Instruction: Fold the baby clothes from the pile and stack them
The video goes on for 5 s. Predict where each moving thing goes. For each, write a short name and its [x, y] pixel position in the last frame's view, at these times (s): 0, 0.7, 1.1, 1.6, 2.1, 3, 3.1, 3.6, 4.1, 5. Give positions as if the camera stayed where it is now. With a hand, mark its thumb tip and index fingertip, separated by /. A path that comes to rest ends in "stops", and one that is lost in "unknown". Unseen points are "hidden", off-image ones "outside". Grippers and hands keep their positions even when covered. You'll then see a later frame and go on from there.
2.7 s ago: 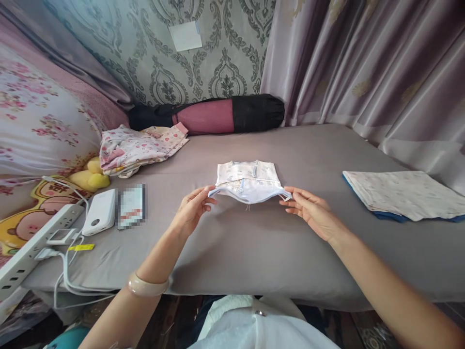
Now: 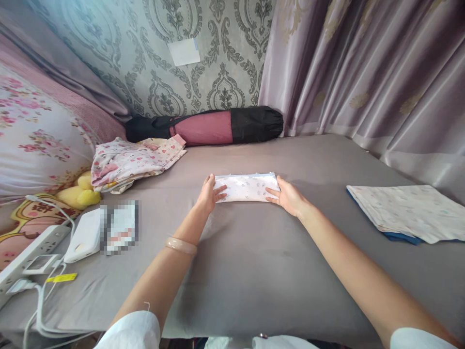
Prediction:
left hand: [213, 174]/[211, 174] [240, 187]/[244, 181] [243, 186]/[240, 177] [230, 187]/[224, 178] [224, 188]/[218, 179] [238, 185]/[233, 177] [237, 186]/[233, 177] [238, 185]/[233, 177] [243, 187]/[241, 179] [237, 187]/[236, 180]
right hand: [278, 175]/[268, 175] [245, 188]/[243, 180] [245, 188]/[244, 179] [254, 185]/[259, 176] [266, 186]/[271, 176] [260, 185]/[263, 176] [260, 186]/[263, 176] [257, 185]/[260, 175] [252, 186]/[253, 177] [247, 187]/[245, 179]

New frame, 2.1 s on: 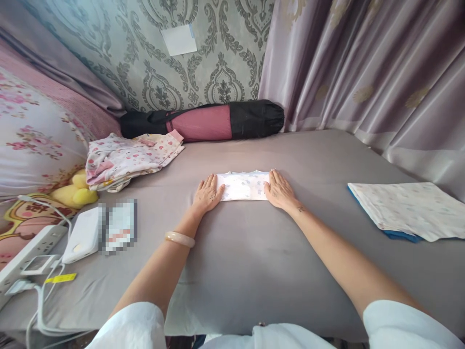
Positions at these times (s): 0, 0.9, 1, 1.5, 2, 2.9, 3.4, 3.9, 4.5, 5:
left hand: [223, 186]/[217, 176] [237, 183]/[233, 174] [236, 183]/[232, 174] [237, 183]/[233, 174] [243, 185]/[240, 176] [236, 185]/[235, 178] [212, 187]/[212, 181] [208, 187]/[210, 181] [206, 188]/[210, 181] [204, 184]/[208, 180]
right hand: [266, 184]/[271, 173] [260, 183]/[263, 173] [259, 183]/[262, 173] [257, 182]/[259, 172] [252, 184]/[252, 174] [246, 185]/[245, 176] [234, 184]/[237, 175] [233, 183]/[235, 174] [227, 184]/[230, 174] [212, 185]/[219, 175]

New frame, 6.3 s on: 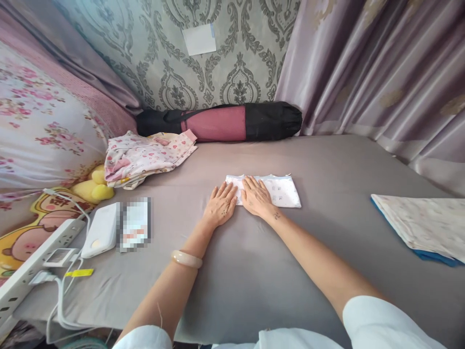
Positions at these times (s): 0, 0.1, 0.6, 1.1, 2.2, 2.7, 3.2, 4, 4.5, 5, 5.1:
white baby shirt with blue trim: [262, 191] [262, 191] [262, 191] [262, 191] [262, 191] [262, 191] [262, 191] [261, 191] [261, 189] [266, 172] [267, 167]
left hand: [235, 198]/[236, 187] [236, 199]/[237, 188] [239, 201]/[239, 189] [239, 202]/[239, 189] [239, 202]/[239, 189] [239, 202]/[238, 189] [237, 180]/[239, 176] [238, 180]/[239, 178] [236, 176]/[239, 173] [236, 162]/[240, 160] [234, 160]/[240, 157]
right hand: [243, 190]/[243, 179] [243, 191]/[242, 180] [253, 188]/[254, 178] [257, 188]/[257, 179] [273, 189]/[276, 179] [279, 188]/[283, 178] [283, 181]/[282, 179] [281, 181]/[282, 180] [285, 177]/[286, 175] [299, 168]/[294, 165] [302, 165]/[296, 162]

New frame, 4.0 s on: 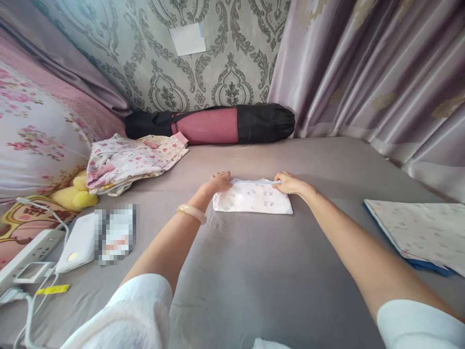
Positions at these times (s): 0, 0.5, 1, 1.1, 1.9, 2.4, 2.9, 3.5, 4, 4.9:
white baby shirt with blue trim: [252, 196] [252, 194] [256, 178] [256, 173] [254, 204] stops
left hand: [229, 185]/[230, 182] [226, 181]/[229, 177] [224, 168]/[229, 164] [222, 166]/[229, 162] [220, 213]/[231, 210] [231, 209]/[236, 204] [252, 200]/[250, 189] [250, 199]/[249, 187] [251, 202]/[249, 190] [244, 198]/[239, 187]
right hand: [274, 185]/[274, 184] [277, 182]/[277, 179] [290, 173]/[285, 169] [292, 170]/[286, 167] [295, 218]/[281, 216] [286, 215]/[272, 210] [256, 203]/[253, 188] [256, 201]/[254, 187] [256, 204]/[254, 189] [264, 200]/[268, 187]

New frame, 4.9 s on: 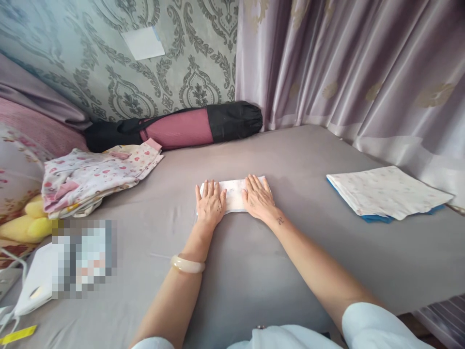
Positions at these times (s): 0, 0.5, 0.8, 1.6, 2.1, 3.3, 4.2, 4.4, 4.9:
left hand: [225, 192]/[219, 183] [225, 193]/[219, 185] [219, 192]/[212, 184] [213, 193]/[204, 185] [195, 182]/[197, 183] [178, 190]/[177, 189] stops
right hand: [243, 191]/[246, 179] [245, 191]/[248, 181] [249, 190]/[252, 179] [255, 187]/[261, 177] [253, 187]/[256, 175] [238, 190]/[241, 182] [216, 193]/[219, 181] [212, 196]/[217, 183] [202, 195]/[206, 182]

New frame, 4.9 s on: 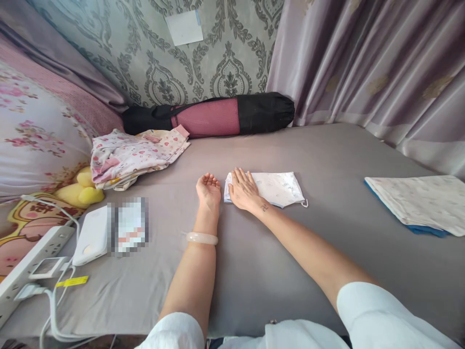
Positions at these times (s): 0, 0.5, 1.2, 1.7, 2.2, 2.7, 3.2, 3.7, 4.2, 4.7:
white baby shirt with blue trim: [263, 189] [263, 189] [263, 189] [263, 189] [263, 189] [262, 190] [265, 189] [264, 190] [306, 192] [407, 196]
left hand: [207, 176]/[207, 175] [207, 176]/[208, 175] [222, 169]/[226, 172] [246, 187]/[251, 182] [259, 189]/[256, 178] [253, 187]/[251, 177] [231, 183]/[227, 186] [239, 185]/[234, 187] [277, 177]/[268, 179] [368, 183]/[356, 185]
right hand: [230, 184]/[233, 172] [227, 187]/[229, 174] [241, 184]/[243, 173] [259, 183]/[263, 173] [270, 183]/[274, 174] [280, 178]/[277, 172] [295, 180]/[297, 187] [291, 187]/[291, 191] [337, 190]/[334, 190] [454, 197]/[443, 194]

